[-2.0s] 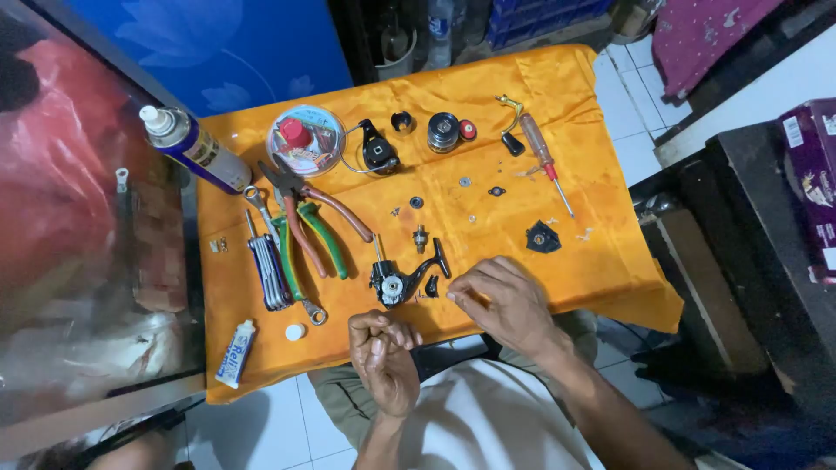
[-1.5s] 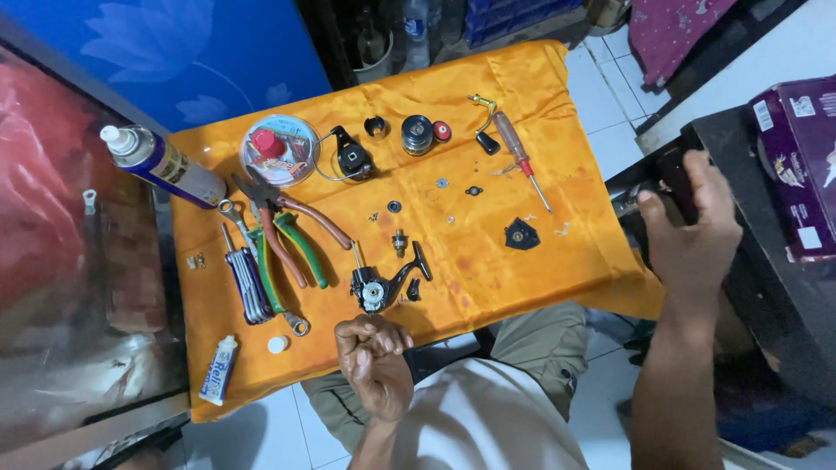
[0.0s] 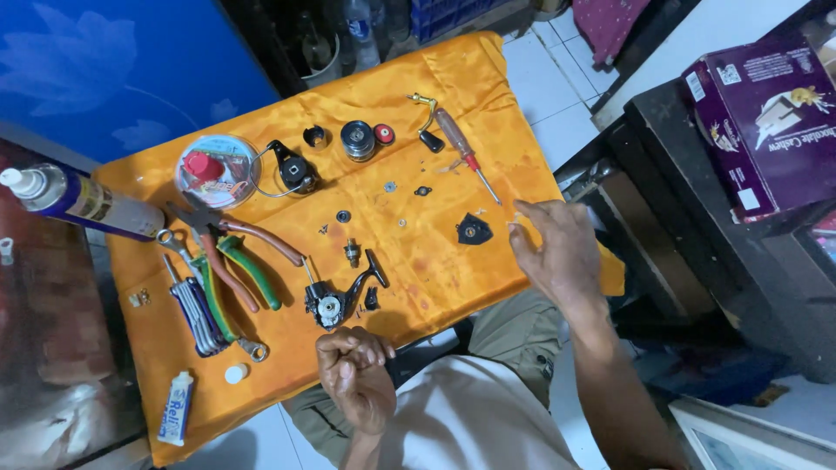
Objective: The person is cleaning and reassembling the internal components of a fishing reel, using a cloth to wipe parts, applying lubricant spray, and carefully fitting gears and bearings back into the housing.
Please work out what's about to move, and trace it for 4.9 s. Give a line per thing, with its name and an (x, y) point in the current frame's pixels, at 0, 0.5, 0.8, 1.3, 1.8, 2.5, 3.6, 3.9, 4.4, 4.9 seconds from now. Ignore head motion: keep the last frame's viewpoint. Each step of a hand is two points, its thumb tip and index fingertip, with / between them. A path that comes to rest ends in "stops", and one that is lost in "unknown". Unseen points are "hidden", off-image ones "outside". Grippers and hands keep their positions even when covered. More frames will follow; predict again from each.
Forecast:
tiny brass-colored part: hidden hidden hidden hidden (506, 225) (572, 229) (577, 216) (567, 204) (569, 212) (568, 214)
left hand: (346, 362)/(356, 349) (344, 367)/(351, 353) (353, 366)/(361, 354) (376, 371)/(382, 359) (458, 275)/(458, 256) (569, 233)/(570, 209) (570, 213)/(579, 205) (570, 211)/(571, 211) (571, 215)/(571, 213) (565, 215)/(562, 217)
right hand: (513, 229)/(521, 202) (486, 219)/(485, 214) (488, 211)/(494, 218) (449, 167)/(446, 164) (504, 220)/(497, 216) (582, 224)/(578, 215) (575, 221)/(577, 197) (571, 221)/(573, 199) (567, 227)/(579, 212) (571, 228)/(575, 209)

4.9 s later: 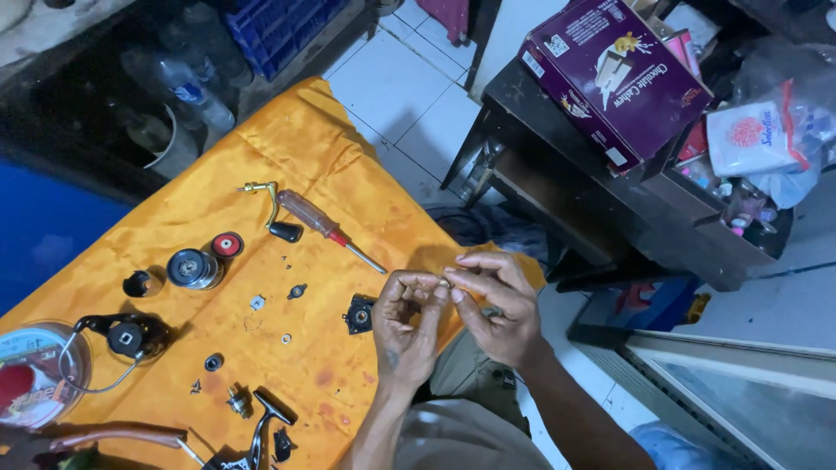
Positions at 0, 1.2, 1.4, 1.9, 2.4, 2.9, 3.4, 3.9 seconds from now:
left hand: (442, 285)/(440, 287) outside outside outside outside outside outside outside
right hand: (455, 292)/(451, 271) outside outside outside outside outside outside (62, 459)/(33, 441)

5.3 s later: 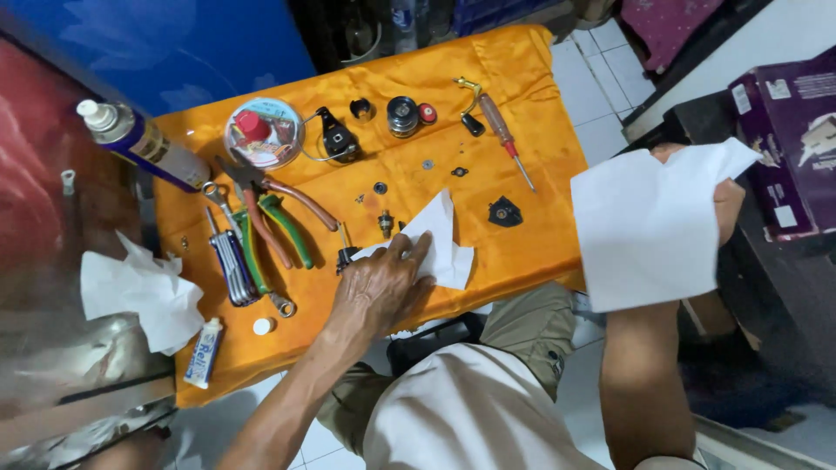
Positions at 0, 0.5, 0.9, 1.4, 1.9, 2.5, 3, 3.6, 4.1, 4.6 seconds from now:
pinion gear and bearing assembly: (385, 223) (385, 223) (385, 223) (385, 223) (387, 215) (389, 206) (403, 217) (413, 219) stops
white tissue sheet: (649, 225) (635, 206) (547, 198) (416, 209) (488, 214) (504, 233) (460, 252) (449, 249) (444, 244) (431, 222)
torn white tissue piece: (434, 244) (232, 222) (129, 278) (142, 317) hidden hidden hidden hidden hidden hidden
left hand: (430, 276)/(419, 242) (237, 265)/(209, 256) (151, 310)/(143, 295) (188, 323)/(166, 299) (387, 232)/(368, 215) (390, 217)/(389, 206) (394, 221)/(400, 207) (408, 227)/(404, 209) (417, 229)/(405, 212) (418, 237)/(403, 218)
right hand: (694, 179)/(660, 168) (665, 181)/(648, 176) (566, 196)/(551, 188) (411, 210)/(402, 199) (486, 221)/(462, 194) (508, 229)/(498, 199) (476, 209)/(456, 210) (430, 250)/(437, 216) (439, 251)/(435, 229) (443, 247)/(429, 227)

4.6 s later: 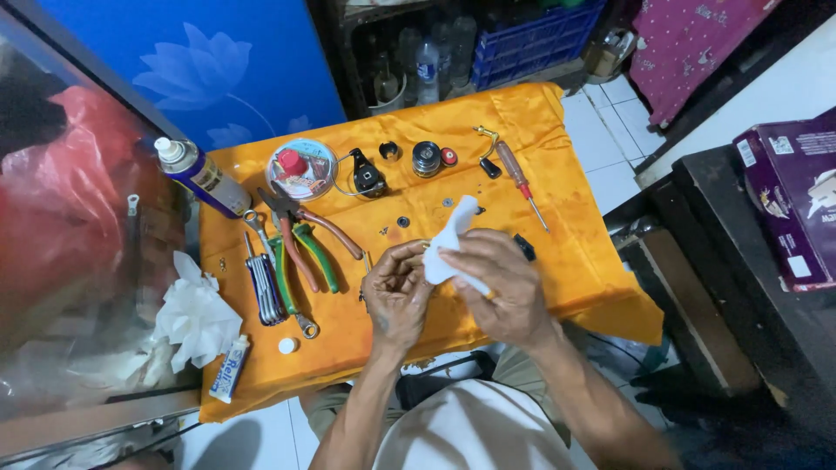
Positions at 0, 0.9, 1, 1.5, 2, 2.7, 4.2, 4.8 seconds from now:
pinion gear and bearing assembly: (431, 249) (425, 255) (429, 255) (425, 255) (422, 253) (416, 260) (428, 252) (425, 254)
white tissue sheet: (449, 248) (453, 275) (462, 273) (449, 264) (456, 258) (450, 267) (454, 273) (457, 271)
left hand: (435, 264)/(423, 245) (414, 256)/(418, 249) (414, 255)/(420, 250) (412, 258)/(417, 251) (402, 252)/(410, 249) (397, 258)/(407, 254) (416, 259)/(417, 249) (409, 257)/(414, 248)
right hand: (459, 271)/(447, 253) (440, 275)/(442, 257) (450, 268)/(457, 258) (436, 265)/(434, 253) (461, 259)/(456, 239) (452, 256)/(450, 241) (448, 245)/(445, 234) (438, 263)/(443, 245)

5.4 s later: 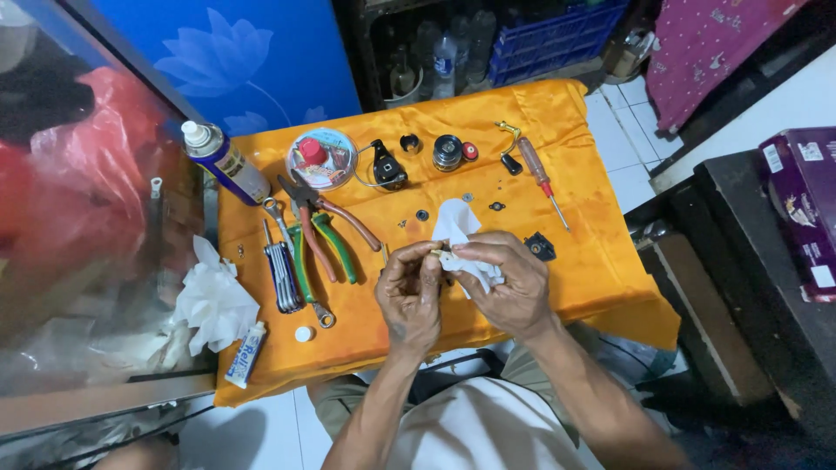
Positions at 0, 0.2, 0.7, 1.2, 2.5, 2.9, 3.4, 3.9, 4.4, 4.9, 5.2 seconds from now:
pinion gear and bearing assembly: (441, 252) (444, 255) (440, 252) (442, 256) (435, 250) (449, 254) (454, 258) stops
white tissue sheet: (464, 245) (474, 252) (463, 244) (459, 250) (465, 278) (468, 279) (464, 293) (467, 285) stops
left hand: (432, 255)/(437, 245) (432, 256)/(437, 246) (429, 259)/(431, 250) (432, 258)/(433, 248) (418, 253)/(420, 242) (456, 267)/(436, 249) (462, 272)/(420, 238) (461, 269)/(432, 245) (462, 270)/(443, 253) stops
right hand: (454, 266)/(455, 246) (474, 270)/(483, 245) (447, 269)/(454, 256) (454, 269)/(462, 258) (478, 253)/(460, 239) (464, 249)/(458, 239) (468, 255)/(457, 250) (476, 255)/(470, 244) (477, 256)/(471, 248) (466, 264)/(468, 251) (472, 261)/(472, 251)

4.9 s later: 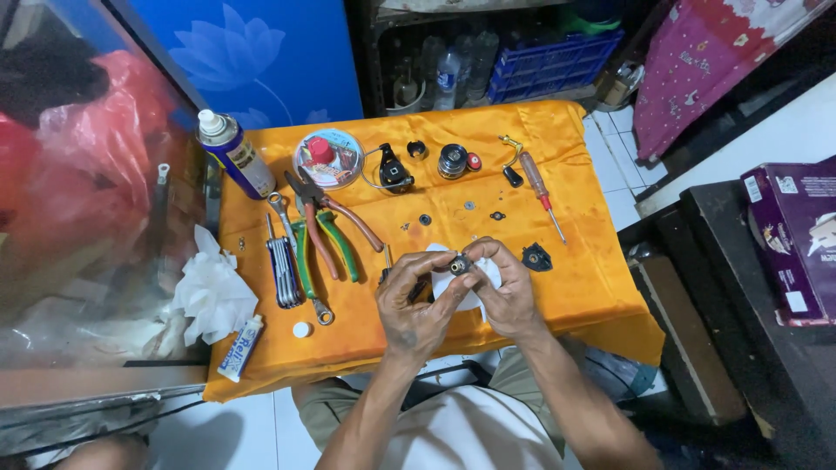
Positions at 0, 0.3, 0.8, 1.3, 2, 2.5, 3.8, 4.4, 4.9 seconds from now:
pinion gear and bearing assembly: (460, 265) (458, 264) (452, 263) (444, 258) (437, 256) (441, 259) stops
white tissue sheet: (468, 290) (469, 289) (465, 280) (457, 253) (467, 263) (461, 279) (461, 264) (451, 264) (460, 275)
left hand: (470, 276)/(447, 257) (468, 276)/(449, 255) (436, 266)/(442, 250) (425, 261)/(429, 250) (417, 256)/(425, 248) (428, 259)/(434, 256) (428, 259)/(434, 253) (426, 263)/(431, 252) (424, 263)/(429, 253)
right hand: (469, 268)/(471, 256) (475, 265)/(475, 256) (473, 270)/(472, 261) (465, 272)/(463, 247) (494, 263)/(486, 229) (460, 266)/(459, 252) (449, 266)/(451, 253) (453, 273)/(459, 253) (475, 260)/(472, 242)

